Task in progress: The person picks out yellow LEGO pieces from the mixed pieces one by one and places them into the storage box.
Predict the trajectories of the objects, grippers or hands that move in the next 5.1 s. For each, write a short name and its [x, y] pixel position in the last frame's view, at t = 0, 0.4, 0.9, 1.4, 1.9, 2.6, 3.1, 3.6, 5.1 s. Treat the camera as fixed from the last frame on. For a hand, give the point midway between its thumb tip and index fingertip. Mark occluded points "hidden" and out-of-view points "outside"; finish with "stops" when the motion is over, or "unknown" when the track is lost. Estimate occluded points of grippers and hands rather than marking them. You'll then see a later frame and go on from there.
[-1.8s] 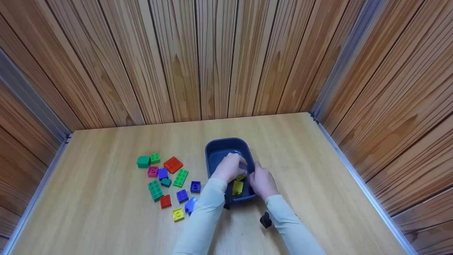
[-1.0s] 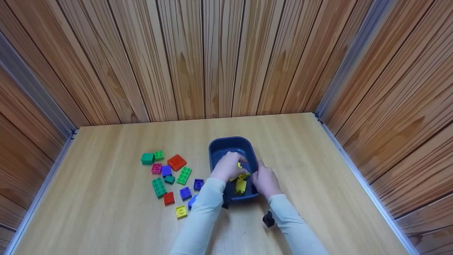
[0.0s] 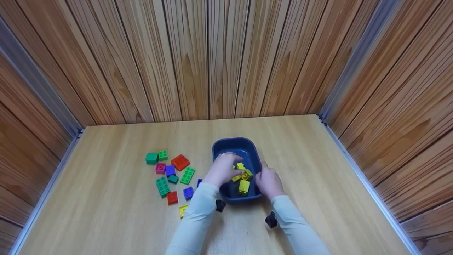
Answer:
left hand: [246, 165] [239, 164] [229, 165] [213, 170] [192, 174] [180, 186] [187, 198] [196, 212] [194, 210]

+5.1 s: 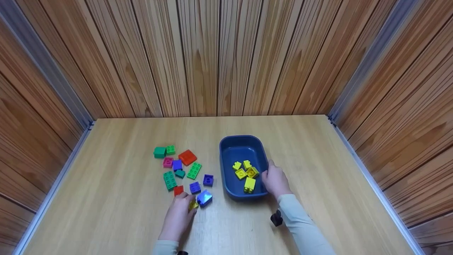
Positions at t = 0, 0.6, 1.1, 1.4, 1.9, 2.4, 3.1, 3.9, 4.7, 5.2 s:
square yellow LEGO brick: [193, 204] [189, 202] [196, 192] [206, 182] [217, 165] [234, 151] [246, 145] [241, 152] [241, 154] [243, 157]
left hand: [200, 205] [197, 203] [203, 192] [213, 181] [225, 165] [241, 152] [251, 145] [246, 150] stops

